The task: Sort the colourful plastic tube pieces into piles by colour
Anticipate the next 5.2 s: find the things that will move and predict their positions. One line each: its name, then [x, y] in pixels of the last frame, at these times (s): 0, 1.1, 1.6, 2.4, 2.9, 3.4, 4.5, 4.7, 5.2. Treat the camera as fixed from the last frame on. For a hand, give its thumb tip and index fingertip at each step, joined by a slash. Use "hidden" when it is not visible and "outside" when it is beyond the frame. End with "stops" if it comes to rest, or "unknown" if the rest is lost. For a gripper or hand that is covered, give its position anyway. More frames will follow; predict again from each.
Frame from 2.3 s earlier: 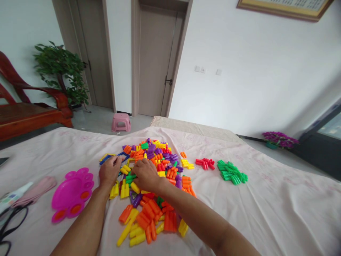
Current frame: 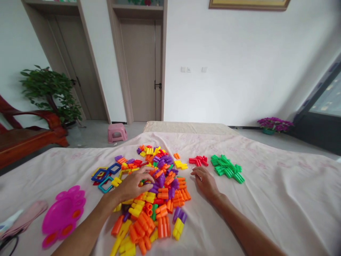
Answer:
green tube piece: hidden [163, 165] [236, 158] [229, 163] hidden hidden hidden hidden hidden
green tube piece: hidden hidden hidden hidden hidden [163, 155] [222, 159] stops
left hand: [150, 184]/[152, 183] [113, 177]/[115, 177] stops
right hand: [197, 176]/[191, 176] [165, 165]/[164, 162] [236, 160]/[236, 157] [164, 162]/[159, 163] [157, 168]/[153, 166] [165, 157]/[165, 156] [210, 164]/[208, 162] [187, 171]/[183, 170] [186, 184]/[182, 184]

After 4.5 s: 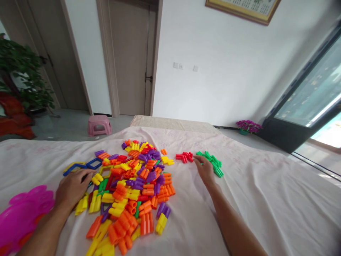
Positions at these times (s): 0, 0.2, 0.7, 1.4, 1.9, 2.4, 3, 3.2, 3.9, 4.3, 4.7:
green tube piece: hidden hidden hidden [173, 171] [212, 158] [211, 166] [210, 180] stops
right hand: [195, 159]/[193, 158] [173, 166]/[170, 166] [171, 179]/[168, 178] [174, 174]/[172, 171] [213, 159]/[213, 156] [204, 158]/[202, 155] [153, 187]/[150, 184] [159, 183]/[152, 177] [147, 191]/[145, 185] [146, 194]/[144, 190] [147, 191]/[145, 189]

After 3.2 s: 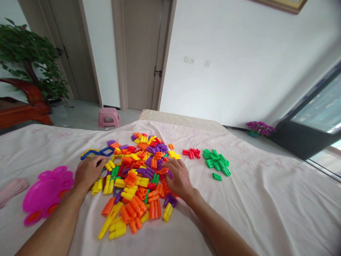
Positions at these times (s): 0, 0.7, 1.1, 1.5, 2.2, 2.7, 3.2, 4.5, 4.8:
green tube piece: [156, 178] [152, 180] [151, 182] [152, 182] [215, 152] hidden hidden hidden hidden
green tube piece: [147, 196] [147, 196] [147, 196] [147, 196] [147, 196] [147, 196] [147, 196] [147, 184] [173, 155]
right hand: [167, 175]/[161, 168] [155, 181]/[153, 175] [154, 184]/[152, 180] [156, 181]/[154, 179] [213, 156]/[209, 154] [213, 169]/[212, 170] unknown

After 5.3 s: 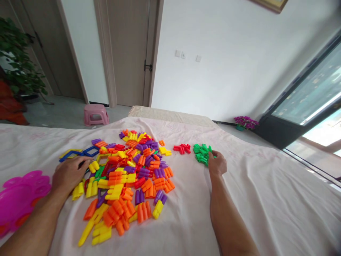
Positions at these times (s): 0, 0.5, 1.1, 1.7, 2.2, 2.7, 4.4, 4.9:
orange triple tube piece: [168, 172] [168, 172] [169, 172] [176, 159] [217, 151] [226, 163] stops
purple tube piece: [164, 165] [164, 165] [164, 165] [164, 165] [164, 165] [164, 165] [213, 146] [227, 156]
right hand: [210, 152]/[211, 151] [192, 150]/[192, 150] [171, 179]/[170, 169] [175, 159]/[174, 156] [218, 150]/[219, 148] [229, 163]/[229, 159] [211, 149]/[215, 142] [225, 158]/[231, 153]

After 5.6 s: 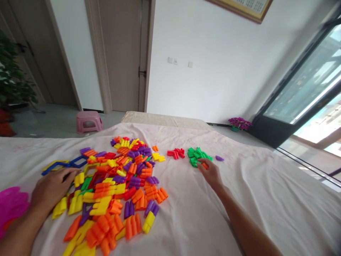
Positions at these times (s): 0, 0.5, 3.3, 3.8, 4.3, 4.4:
orange triple tube piece: [203, 166] hidden [175, 173] stops
right hand: [199, 163]/[198, 162] [158, 178]/[158, 172] unknown

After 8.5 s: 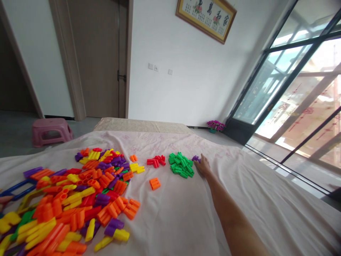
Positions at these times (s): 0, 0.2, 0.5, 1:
right hand: [195, 161]/[201, 154] [193, 158]/[195, 153] [196, 160]/[195, 157] [176, 152]/[173, 149]

